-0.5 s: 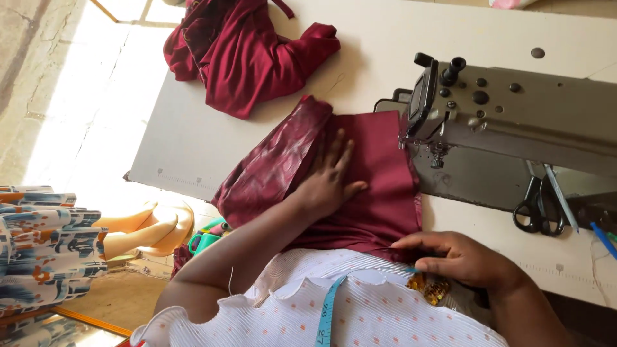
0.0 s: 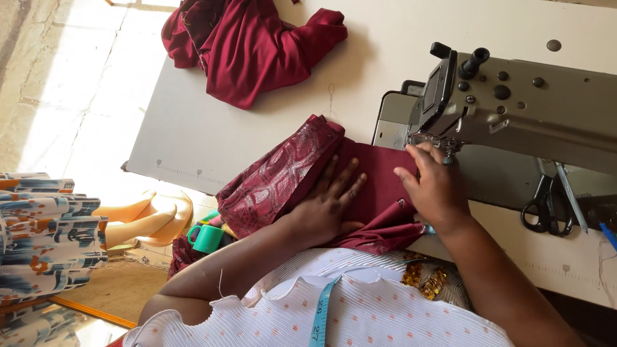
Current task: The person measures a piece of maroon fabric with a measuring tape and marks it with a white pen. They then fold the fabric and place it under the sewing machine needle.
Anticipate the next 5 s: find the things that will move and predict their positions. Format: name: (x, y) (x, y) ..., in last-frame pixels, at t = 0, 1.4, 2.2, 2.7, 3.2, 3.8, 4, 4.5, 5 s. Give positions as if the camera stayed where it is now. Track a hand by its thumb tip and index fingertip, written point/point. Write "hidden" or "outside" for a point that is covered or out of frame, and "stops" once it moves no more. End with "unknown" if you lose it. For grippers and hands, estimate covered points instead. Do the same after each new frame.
maroon fabric piece with patterned panel: (323, 188) (336, 190) (337, 194) stops
blue measuring tape: (429, 229) (434, 212) (527, 220) stops
left hand: (363, 228)/(367, 178) (386, 163)/(395, 154) (396, 159)/(399, 155) (397, 162)/(398, 158) (394, 158)/(396, 153) (393, 158)/(393, 155) (394, 159)/(393, 153) (390, 164)/(392, 154) (392, 159)/(393, 154)
right hand: (398, 172)/(408, 149) (428, 155)/(436, 154) (408, 169)/(411, 161) (413, 169)/(417, 162) (420, 168)/(426, 161) (419, 169)/(428, 163) (418, 168)/(427, 162) (413, 175)/(420, 172) (417, 169)/(423, 163)

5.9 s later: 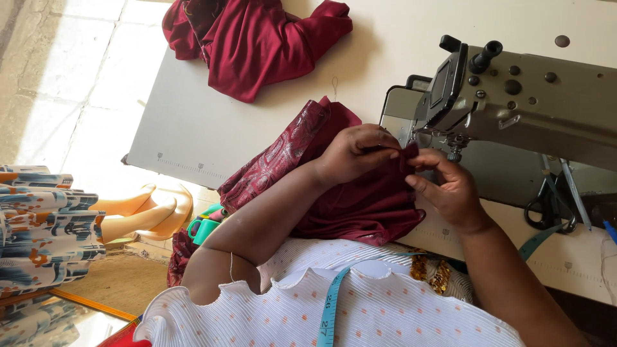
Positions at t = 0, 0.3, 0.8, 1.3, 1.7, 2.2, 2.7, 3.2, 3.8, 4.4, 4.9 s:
maroon fabric piece with patterned panel: (337, 193) (341, 190) (334, 171) (328, 177) (330, 171) (316, 153) (314, 147) (312, 144) (312, 143) (309, 145) (326, 164)
left hand: (398, 154)/(401, 150) (394, 136)/(398, 132) (357, 84)/(352, 79) (348, 104)/(346, 101) (345, 93)/(342, 86) (304, 56)/(302, 48) (282, 39)/(280, 38) (259, 21)/(258, 6) (264, 22)/(261, 3) (279, 2)/(295, 16) (389, 105)/(389, 103)
right hand: (406, 179)/(412, 161) (395, 187)/(405, 162) (405, 193)/(406, 188) (489, 165)/(529, 133) (407, 209)/(404, 170) (370, 182)/(377, 163) (375, 184)/(386, 178) (390, 188)/(395, 185) (395, 188)/(403, 187) (374, 243)/(374, 245) (373, 232)/(370, 229)

